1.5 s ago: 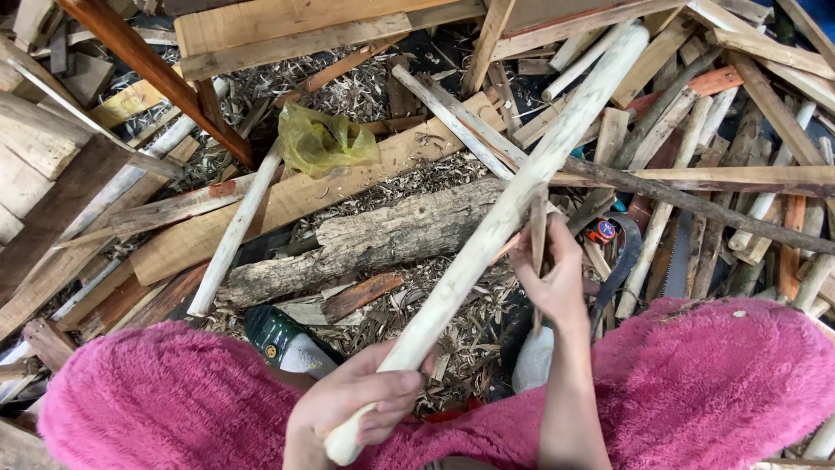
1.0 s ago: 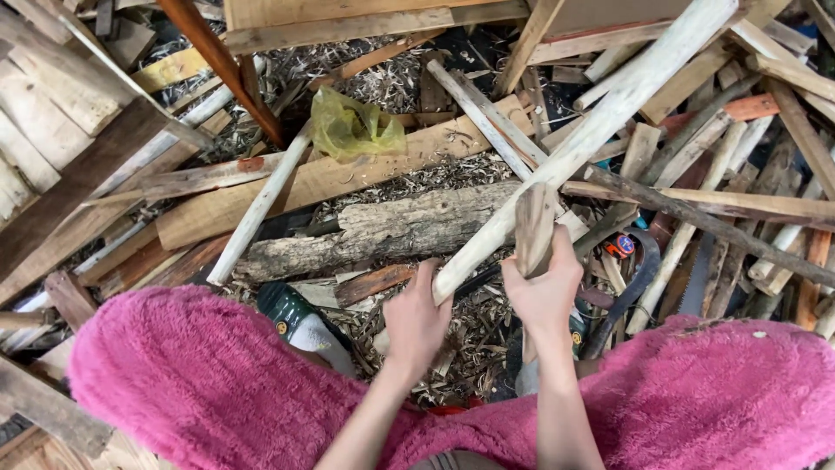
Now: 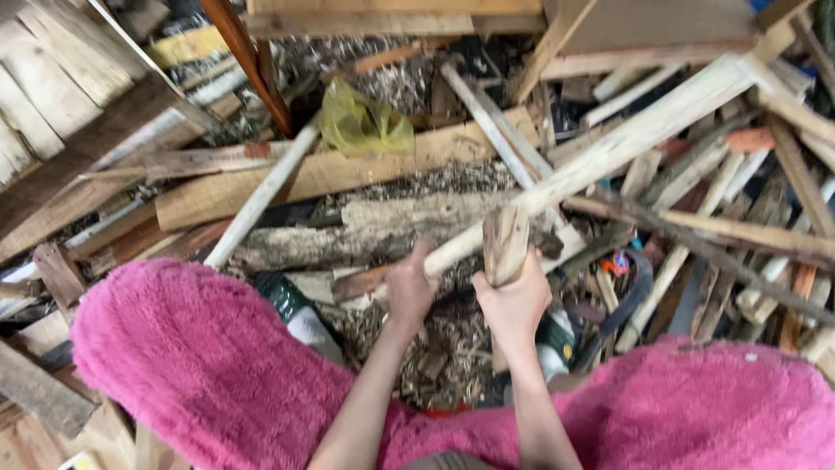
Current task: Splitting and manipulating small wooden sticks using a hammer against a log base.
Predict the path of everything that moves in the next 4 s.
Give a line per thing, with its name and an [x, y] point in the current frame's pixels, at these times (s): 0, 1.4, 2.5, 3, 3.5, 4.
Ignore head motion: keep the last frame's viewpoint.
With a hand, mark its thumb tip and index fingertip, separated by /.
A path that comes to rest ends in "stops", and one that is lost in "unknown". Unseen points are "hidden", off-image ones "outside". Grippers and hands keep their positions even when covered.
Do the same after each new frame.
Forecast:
pale peeled round stick: [555, 187] [392, 247] [441, 254] [452, 214] [454, 244] [434, 281]
short flat wooden slat: [504, 258] [457, 259] [587, 230] [592, 241] [585, 233] [569, 287]
left hand: [437, 268]/[435, 243] [418, 207]/[420, 240] [477, 229]/[457, 241] [478, 185]/[483, 205] [493, 251]/[492, 246] [474, 241]/[457, 292]
right hand: [478, 278]/[505, 253] [483, 226]/[475, 240] [509, 218]/[621, 211] [512, 226]/[622, 226] [500, 237]/[536, 216] [570, 325]/[551, 287]

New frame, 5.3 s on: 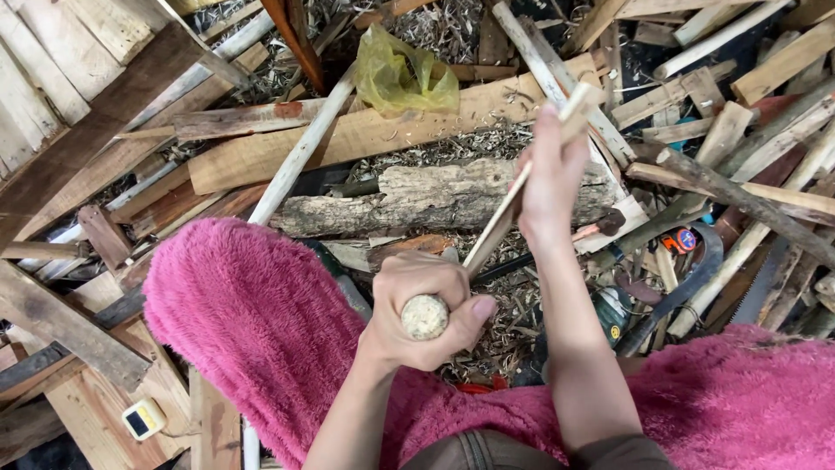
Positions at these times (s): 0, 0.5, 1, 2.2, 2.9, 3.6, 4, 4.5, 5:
pale peeled round stick: [425, 313] [418, 317] [440, 282] [457, 323] [368, 225] [424, 185] [374, 167] [443, 192] [467, 204]
short flat wooden slat: [522, 183] [483, 177] [482, 177] [481, 158] [492, 231] [484, 241] [446, 256] [496, 331] [528, 341]
left hand: [485, 301]/[448, 330] [478, 302]/[447, 330] [491, 277]/[463, 297] [509, 341]/[467, 340] [397, 177]/[405, 219] [465, 155]/[456, 182] [400, 124]/[410, 144] [480, 161]/[470, 189] [511, 192]/[496, 209]
right hand: [547, 106]/[540, 121] [482, 97]/[478, 130] [471, 106]/[465, 140] [462, 111]/[472, 106] [517, 247]/[535, 193] [468, 259]/[496, 237] [430, 289]/[429, 294] [475, 308]/[480, 257] [495, 316]/[493, 288]

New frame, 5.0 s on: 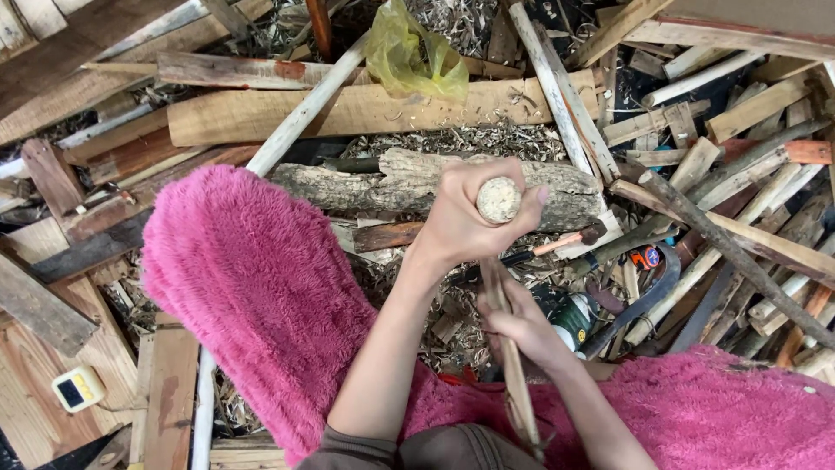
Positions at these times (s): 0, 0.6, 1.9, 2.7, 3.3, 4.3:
pale peeled round stick: [496, 202] [489, 184] [471, 174] [453, 187] [402, 181] [453, 177]
short flat wooden slat: [509, 346] [527, 332] [518, 327] [525, 325] [464, 329] [502, 331]
left hand: [543, 198]/[522, 212] [533, 170]/[512, 191] [511, 169]/[493, 189] [502, 199]/[476, 205] [420, 130]/[431, 165] [496, 150]/[480, 185]
right hand: [481, 317]/[482, 290] [492, 304]/[483, 247] [485, 297]/[469, 238] [488, 304]/[468, 253] [441, 300]/[455, 227] [473, 293]/[473, 240]

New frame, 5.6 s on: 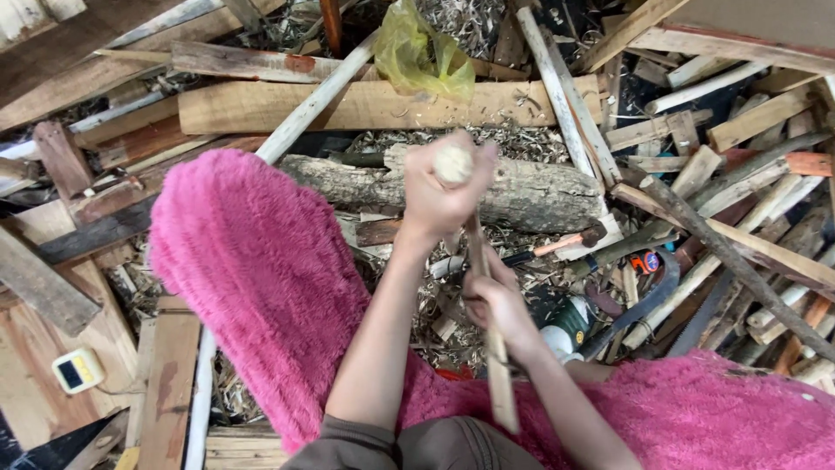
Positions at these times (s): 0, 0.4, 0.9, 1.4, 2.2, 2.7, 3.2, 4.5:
pale peeled round stick: [453, 168] [471, 164] [495, 184] [473, 166] [435, 234] [645, 279] [526, 179] [507, 177]
short flat wooden slat: [491, 326] [441, 346] [547, 318] [530, 314] [469, 271] [672, 287] [496, 150] [479, 144]
left hand: [493, 153]/[476, 179] [490, 131]/[494, 155] [537, 198]/[519, 205] [528, 154]/[500, 180] [474, 187]/[480, 219] [642, 346]/[622, 370] [500, 276]/[495, 260] [484, 220]/[480, 247]
right hand: [463, 287]/[456, 243] [443, 279]/[462, 230] [516, 293]/[497, 254] [492, 280]/[481, 238] [447, 276]/[482, 221] [494, 304]/[562, 245] [523, 276]/[552, 292] [515, 252]/[509, 250]

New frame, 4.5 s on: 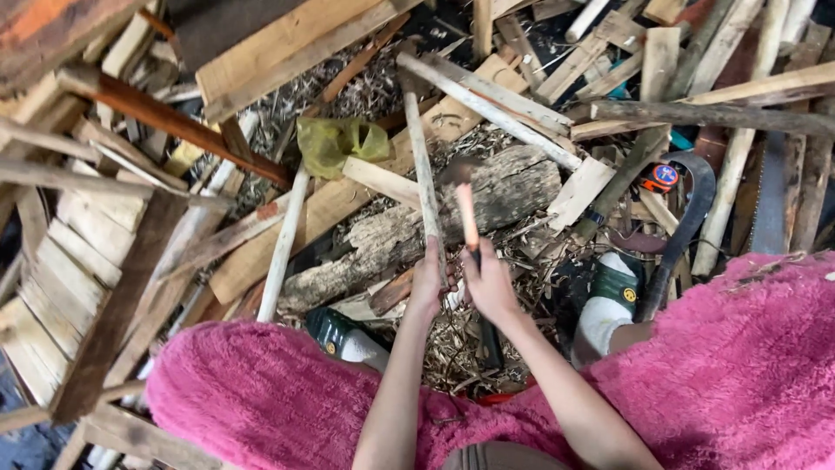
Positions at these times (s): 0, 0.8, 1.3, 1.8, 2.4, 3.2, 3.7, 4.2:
pale peeled round stick: [427, 189] [420, 196] [418, 191] [424, 189] [423, 174] [430, 171] [429, 166] [414, 181]
short flat wooden slat: [384, 181] [373, 183] [367, 177] [378, 187] [356, 163] [371, 186] [368, 162] [389, 176]
hammer with copper and black handle: [472, 245] [477, 257] [476, 261] [482, 259] [483, 253] [496, 250] [494, 246] [507, 242]
left hand: [428, 237]/[446, 259] [430, 238]/[453, 262] [432, 236]/[454, 262] [435, 232]/[458, 259] [444, 234]/[457, 264] [449, 229]/[462, 256] [443, 230]/[457, 249] [418, 214]/[442, 240]
right hand: [465, 251]/[462, 251] [466, 268]/[473, 276] [465, 267]/[473, 275] [469, 266]/[475, 273] [480, 258]/[485, 268] [475, 260]/[484, 276] [474, 255]/[486, 259] [487, 250]/[494, 264]

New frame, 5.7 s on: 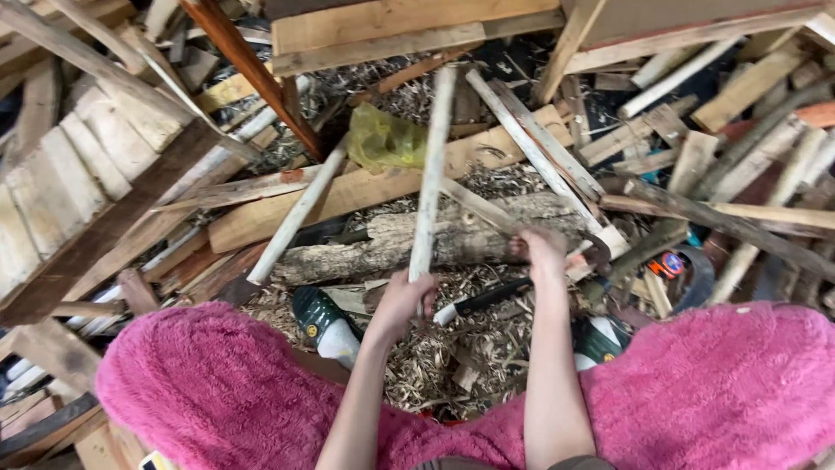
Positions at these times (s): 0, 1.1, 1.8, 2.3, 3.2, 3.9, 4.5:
pale peeled round stick: [432, 180] [370, 206] stops
short flat wooden slat: [489, 213] [483, 264] [490, 265] [491, 271] [472, 301] [482, 303] [466, 280]
left hand: [438, 280]/[435, 290] [478, 276]/[480, 260] [484, 279]/[488, 262] [495, 283]/[496, 268] [481, 262]/[492, 250] [468, 258]/[447, 219] [449, 258]/[445, 256]
right hand: [520, 227]/[524, 229] [499, 255]/[501, 230] [498, 249]/[501, 245] [493, 246]/[504, 249] [504, 249]/[502, 225] [470, 282]/[482, 239] [433, 295]/[456, 255]

